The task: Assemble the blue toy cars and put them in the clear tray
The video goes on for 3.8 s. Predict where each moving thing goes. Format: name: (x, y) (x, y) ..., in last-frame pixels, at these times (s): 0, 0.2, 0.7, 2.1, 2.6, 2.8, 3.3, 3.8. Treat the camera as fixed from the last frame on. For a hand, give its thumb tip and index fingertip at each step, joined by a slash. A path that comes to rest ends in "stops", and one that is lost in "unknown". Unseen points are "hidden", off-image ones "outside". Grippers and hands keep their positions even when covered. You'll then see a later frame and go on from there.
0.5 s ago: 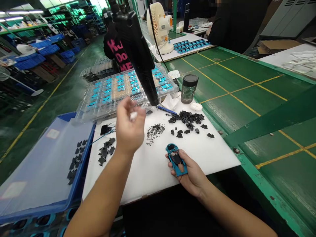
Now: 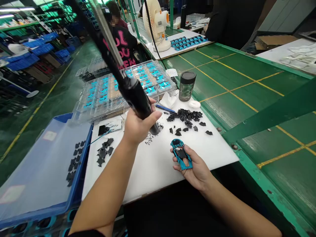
blue toy car body: (181, 154) (181, 153) (176, 148) (170, 146) (168, 149) (168, 151) (163, 160) (162, 161)
black electric screwdriver: (138, 102) (138, 109) (110, 122) (90, 137) (77, 138) (68, 129) (68, 119) (95, 131)
left hand: (160, 111)/(154, 100) (157, 112)/(150, 106) (148, 124)/(139, 114) (139, 140)/(134, 127) (130, 142)/(127, 127) (111, 147)/(123, 112) (67, 145)/(125, 116) (57, 183)/(138, 125)
right hand: (183, 145)/(178, 147) (184, 142)/(177, 145) (172, 148)/(175, 141) (164, 151)/(169, 141) (168, 146)/(167, 143) (172, 141)/(165, 145) (166, 149)/(156, 153) (166, 148)/(157, 153)

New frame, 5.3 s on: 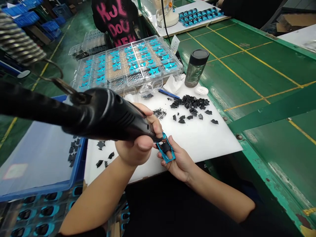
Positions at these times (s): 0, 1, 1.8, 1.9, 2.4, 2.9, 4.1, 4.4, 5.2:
blue toy car body: (165, 147) (165, 146) (165, 146) (165, 146) (165, 146) (165, 146) (165, 156) (164, 164) (153, 199)
black electric screwdriver: (114, 118) (91, 106) (109, 119) (112, 116) (115, 121) (119, 120) (129, 20) (134, 32) (132, 20)
right hand: (169, 134)/(159, 138) (167, 136)/(160, 138) (168, 134)/(160, 137) (168, 134)/(160, 137) (168, 134)/(160, 137) (168, 134)/(161, 137) (163, 165)/(162, 152) (161, 173)/(160, 161) (149, 195)/(151, 185)

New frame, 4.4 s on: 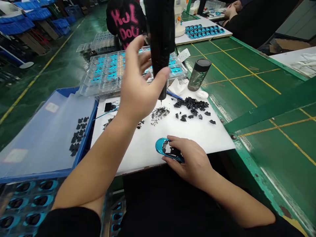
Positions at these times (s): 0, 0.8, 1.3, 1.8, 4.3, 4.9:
blue toy car body: (169, 149) (158, 179) (160, 178) (160, 170) outside (72, 232)
black electric screwdriver: (161, 40) (162, 31) stops
left hand: (166, 71)/(150, 45) (148, 171)/(148, 162) (149, 169)/(150, 156) (149, 163)/(151, 160) outside outside/(69, 229)
right hand: (166, 158)/(166, 146) (155, 173)/(156, 169) (159, 166)/(156, 167) (157, 160)/(156, 159) (79, 207)/(82, 199) (66, 224)/(72, 215)

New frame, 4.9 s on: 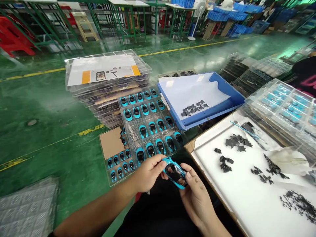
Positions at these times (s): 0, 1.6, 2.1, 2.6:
blue toy car body: (174, 172) hidden (134, 134) (134, 134)
right hand: (186, 171)/(182, 165) (197, 181)/(192, 176) unknown

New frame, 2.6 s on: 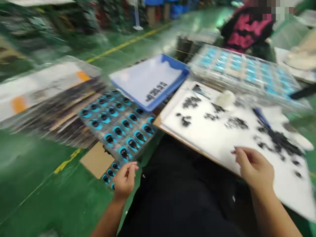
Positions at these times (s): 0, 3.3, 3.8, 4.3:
left hand: (132, 167)/(135, 164) (170, 174)/(167, 171) (160, 188)/(161, 183) (163, 187)/(162, 183)

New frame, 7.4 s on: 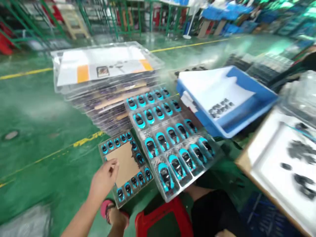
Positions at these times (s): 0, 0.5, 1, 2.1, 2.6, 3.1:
clear tray of assembled blue cars: (168, 132) (168, 132) (167, 133) outside hidden outside
left hand: (119, 163)/(119, 160) (171, 124)/(167, 120) (165, 126)/(161, 123) outside unknown

